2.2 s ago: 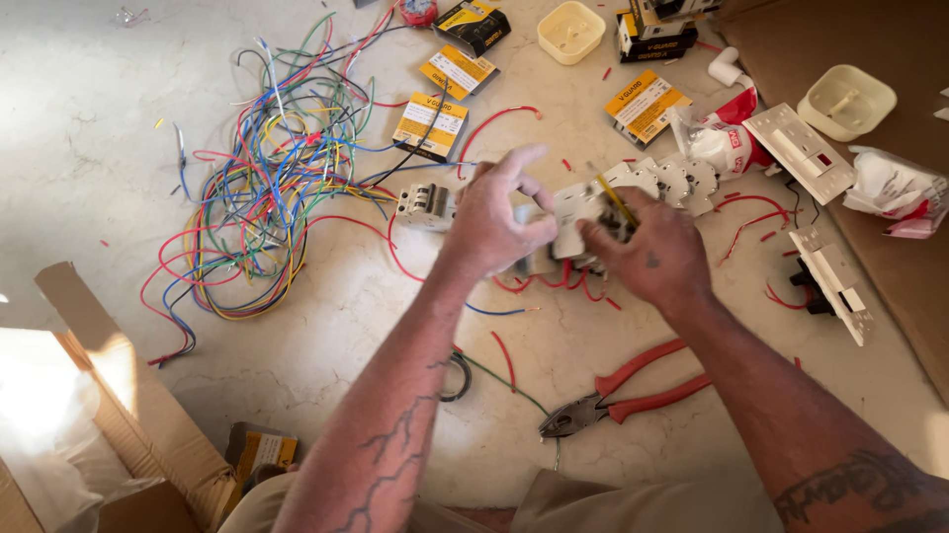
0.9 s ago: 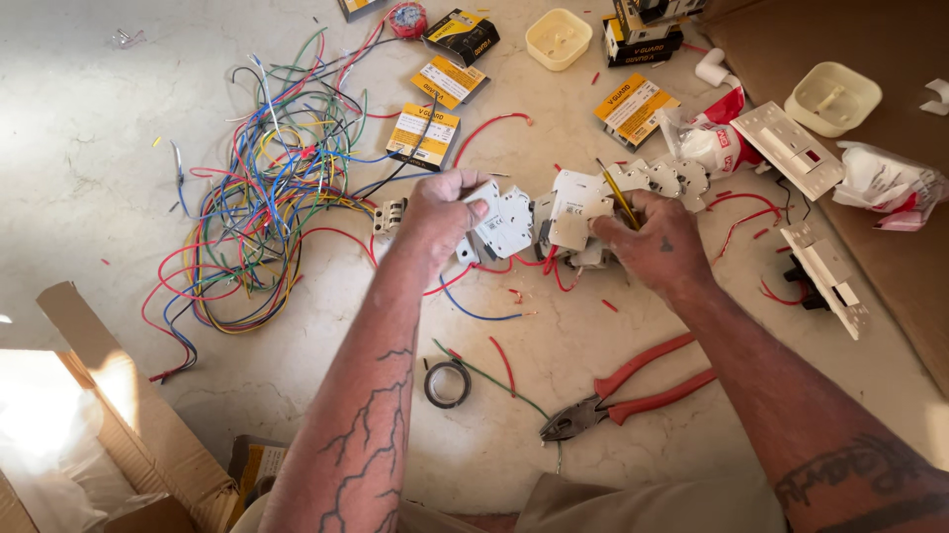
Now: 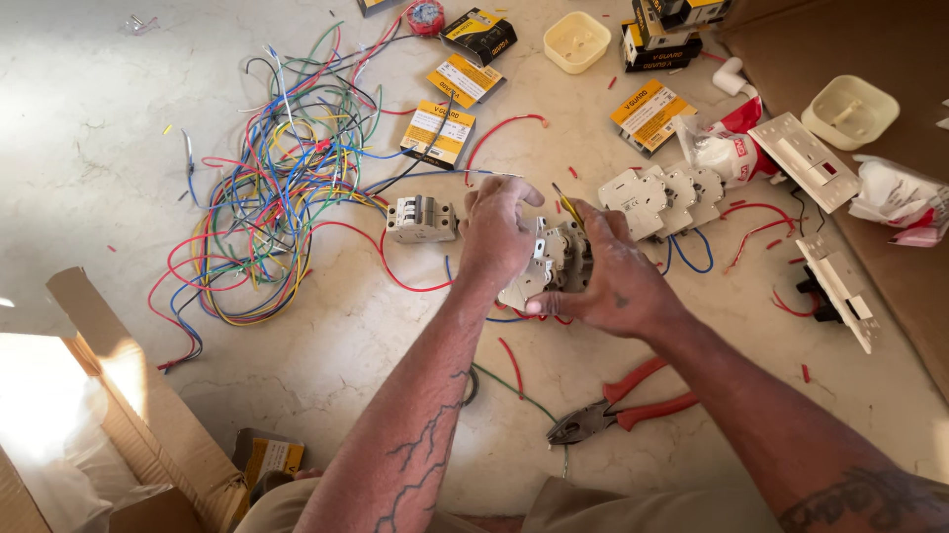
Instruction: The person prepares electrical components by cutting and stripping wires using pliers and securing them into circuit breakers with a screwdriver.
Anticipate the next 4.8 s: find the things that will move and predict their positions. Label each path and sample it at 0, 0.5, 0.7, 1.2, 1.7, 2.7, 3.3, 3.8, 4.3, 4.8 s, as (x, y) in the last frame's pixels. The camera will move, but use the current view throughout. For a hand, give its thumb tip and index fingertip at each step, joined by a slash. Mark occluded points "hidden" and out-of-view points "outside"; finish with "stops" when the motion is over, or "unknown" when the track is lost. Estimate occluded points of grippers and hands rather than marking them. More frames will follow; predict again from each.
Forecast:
yellow screwdriver: (575, 215) (610, 214) (610, 221) (612, 217) (618, 223) (589, 221) (599, 238) (601, 237) (583, 209) (563, 224)
bunch of white circuit breakers linked by red wires: (543, 259) (542, 251) (543, 252) (547, 250) (552, 244) (547, 246) (538, 245) (543, 246) (532, 236) (516, 243)
left hand: (516, 233)/(534, 206) (513, 261)/(502, 217) (512, 271)/(506, 222) (492, 251)/(489, 203) (542, 244)/(515, 211) (519, 263)/(535, 217) (530, 269)/(522, 217) (513, 252)/(521, 213) (541, 219)/(518, 211) (522, 220)/(493, 200)
right hand: (529, 310)/(579, 200) (559, 256)/(601, 225) (570, 250)/(604, 226) (565, 278)/(600, 209) (573, 265)/(601, 225) (565, 261)/(581, 217) (557, 250)/(566, 245) (546, 249)/(571, 262) (538, 242)/(589, 232) (553, 261)/(560, 211)

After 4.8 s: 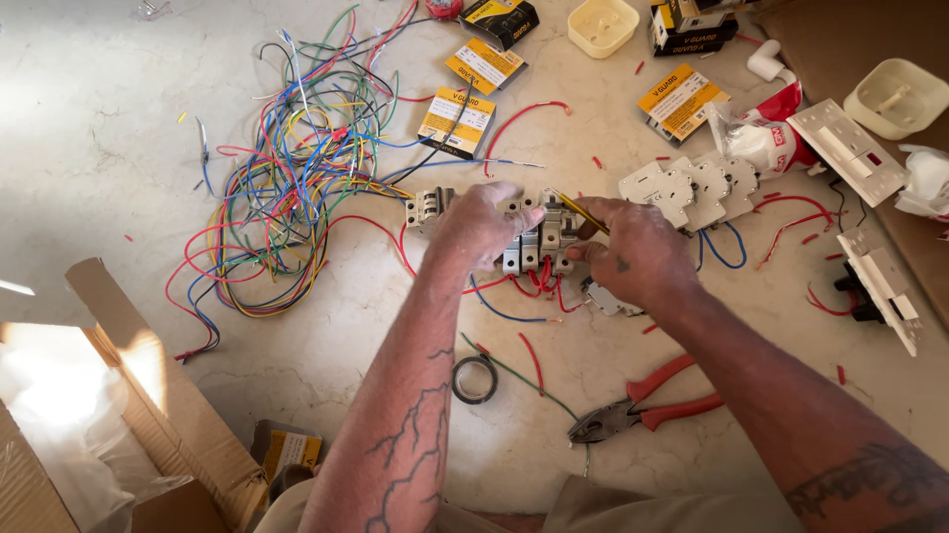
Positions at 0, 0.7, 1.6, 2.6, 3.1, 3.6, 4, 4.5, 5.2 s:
yellow screwdriver: (587, 216) (581, 223) (593, 219) (572, 229) (571, 230) (575, 235) (654, 227) (652, 250) (611, 225)
bunch of white circuit breakers linked by red wires: (537, 235) (542, 235) (549, 237) (551, 243) (549, 244) (550, 240) (555, 238) stops
left hand: (544, 213)/(514, 191) (546, 265)/(542, 205) (551, 255)/(567, 195) (578, 242)/(567, 200) (570, 244)/(560, 198) (577, 248)/(566, 200) (575, 249)/(564, 199) (578, 249)/(569, 197) (591, 253)/(569, 192)
right hand: (576, 254)/(584, 203) (576, 252)/(566, 205) (567, 256)/(578, 229) (553, 309)/(583, 238) (533, 299)/(580, 241) (559, 316)/(583, 232) (604, 289)/(655, 256) (598, 256)/(628, 238) (590, 266)/(589, 212)

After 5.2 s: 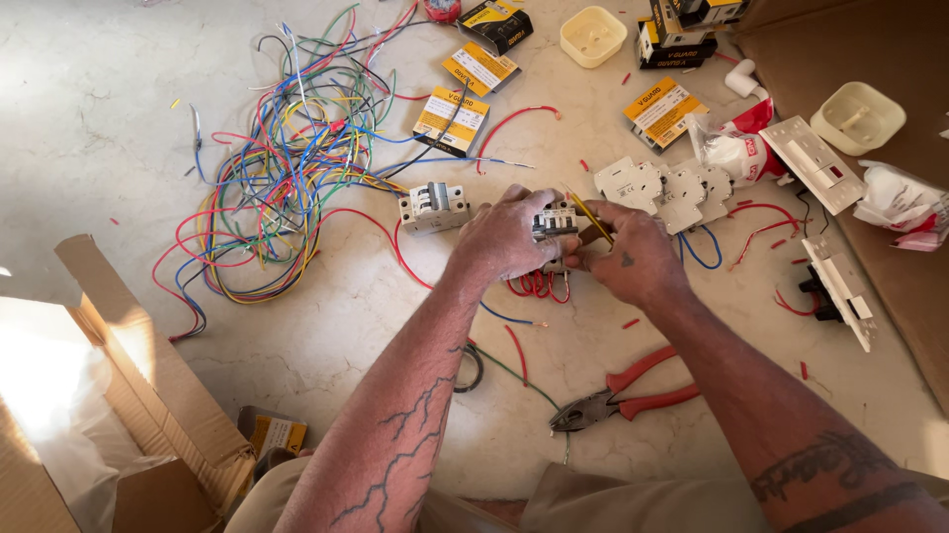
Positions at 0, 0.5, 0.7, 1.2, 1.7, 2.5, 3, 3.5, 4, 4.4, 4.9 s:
yellow screwdriver: (596, 224) (572, 216) (572, 215) (650, 246) (640, 236) (557, 269) (588, 296) (578, 293) (585, 288) (585, 286) (576, 289)
right hand: (575, 262)/(575, 211) (556, 313)/(582, 197) (557, 311)/(579, 194) (651, 270)/(646, 236) (638, 261)/(647, 230) (539, 307)/(562, 294) (549, 295)/(543, 297) (546, 285)/(548, 293) (553, 274)/(547, 288) (550, 279)/(543, 286) (543, 275)/(536, 280)

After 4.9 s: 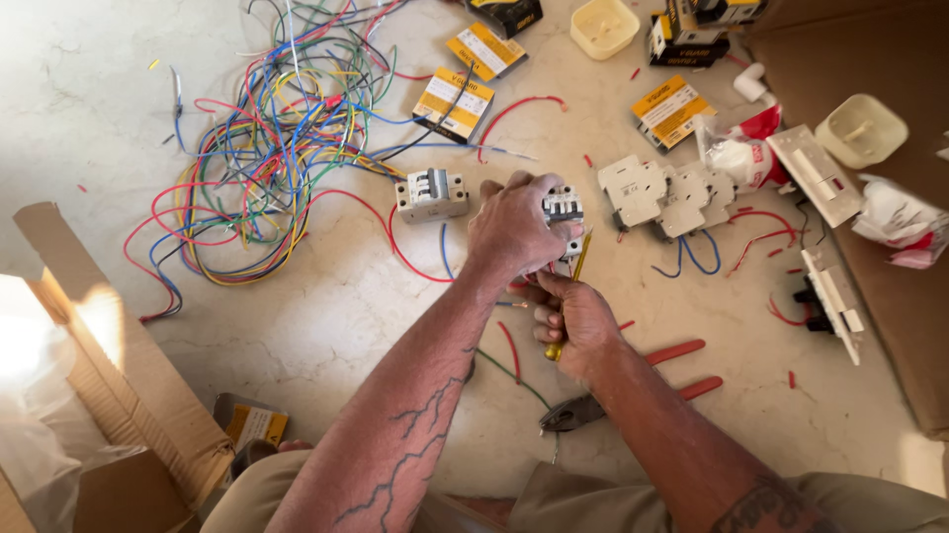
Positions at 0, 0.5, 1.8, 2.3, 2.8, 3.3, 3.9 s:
yellow screwdriver: (572, 287) (596, 269) (669, 261) (635, 237) (594, 234) (597, 237) hidden
right hand: (541, 271)/(532, 276) (546, 279)/(549, 280) (654, 271)/(677, 245) (622, 245)/(642, 228) (590, 241)/(633, 214) (611, 245)/(637, 229) (588, 235)/(587, 231)

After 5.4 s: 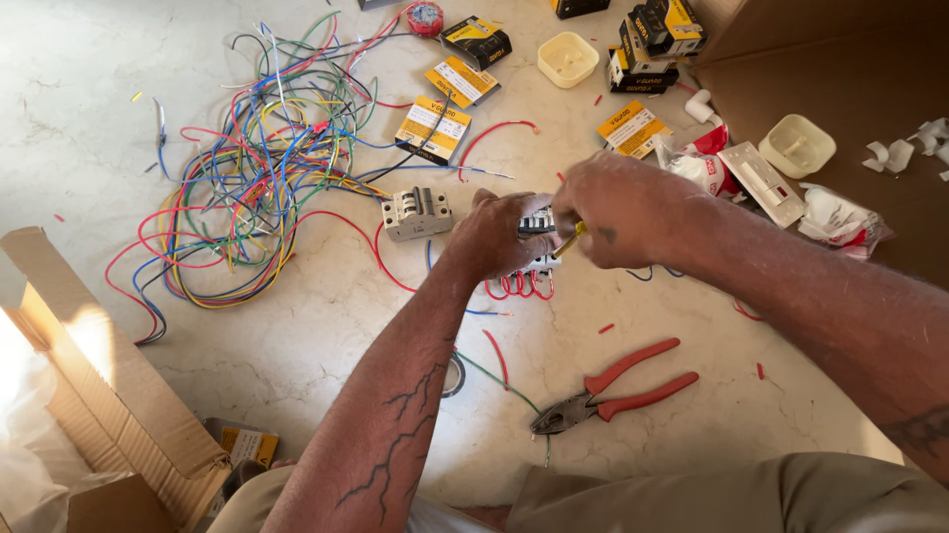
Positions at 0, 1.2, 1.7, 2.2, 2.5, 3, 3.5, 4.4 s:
yellow screwdriver: (574, 235) (577, 229) (574, 227) (633, 246) (599, 270) stops
short red jumper wire with stripped end: (544, 293) (544, 293) (544, 293) (544, 293) (544, 293) (545, 298) (547, 304) (560, 281)
left hand: (554, 248)/(550, 210) (553, 248)/(549, 210) (555, 250)/(548, 205) (556, 246)/(548, 199) (562, 245)/(548, 199) (563, 253)/(548, 204) (570, 250)/(545, 185) (552, 284)/(554, 285)
right hand: (586, 238)/(578, 231) (576, 244)/(583, 228) (560, 246)/(570, 220) (650, 255)/(660, 244) (599, 298)/(619, 295) (547, 294)/(550, 302) (562, 301)/(555, 299) (621, 428)/(603, 384)

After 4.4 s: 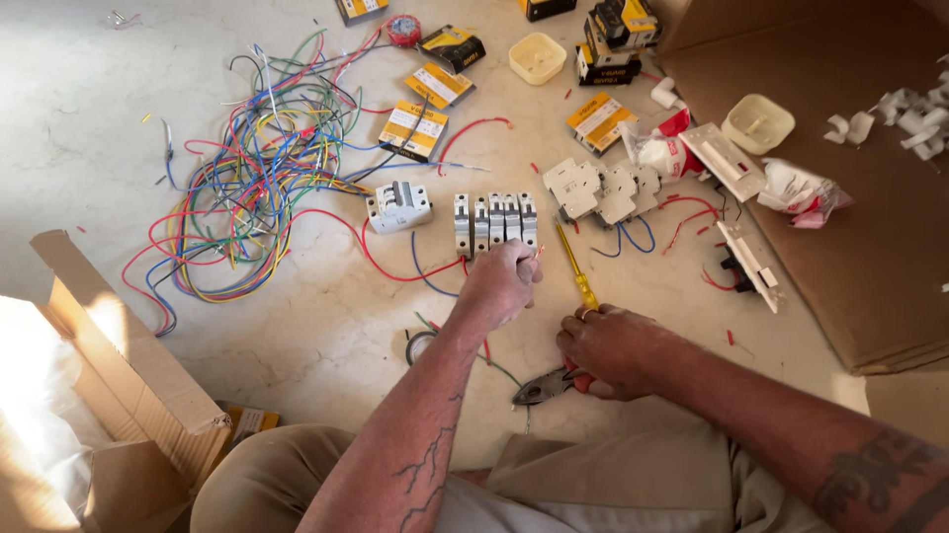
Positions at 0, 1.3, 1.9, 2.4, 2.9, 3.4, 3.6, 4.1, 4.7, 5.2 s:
red-handled pliers: (578, 375) (596, 303) (595, 304) (589, 313) (591, 307) (597, 300) (591, 304) (591, 298) (599, 294) (598, 284)
short red jumper wire with stripped end: (532, 261) (545, 272) (546, 271) (546, 269) (545, 267) (544, 264) (544, 262) (543, 264) (551, 261) (551, 249)
left hand: (528, 266)/(531, 267) (542, 273)/(547, 277) (542, 272)/(547, 276) (543, 272)/(548, 276) (543, 269)/(546, 274) (542, 269)/(545, 274) (542, 265)/(547, 270) (540, 268)/(543, 273) (547, 265)/(547, 262) (556, 255)/(548, 257)
right hand: (597, 396)/(579, 356) (592, 318)/(585, 317) (579, 316)/(589, 340) (576, 319)/(574, 337) (582, 317)/(581, 334) (582, 315)/(588, 331) (583, 314)/(579, 324) (588, 320)/(585, 329) (601, 317)/(590, 315) (597, 304)/(594, 309)

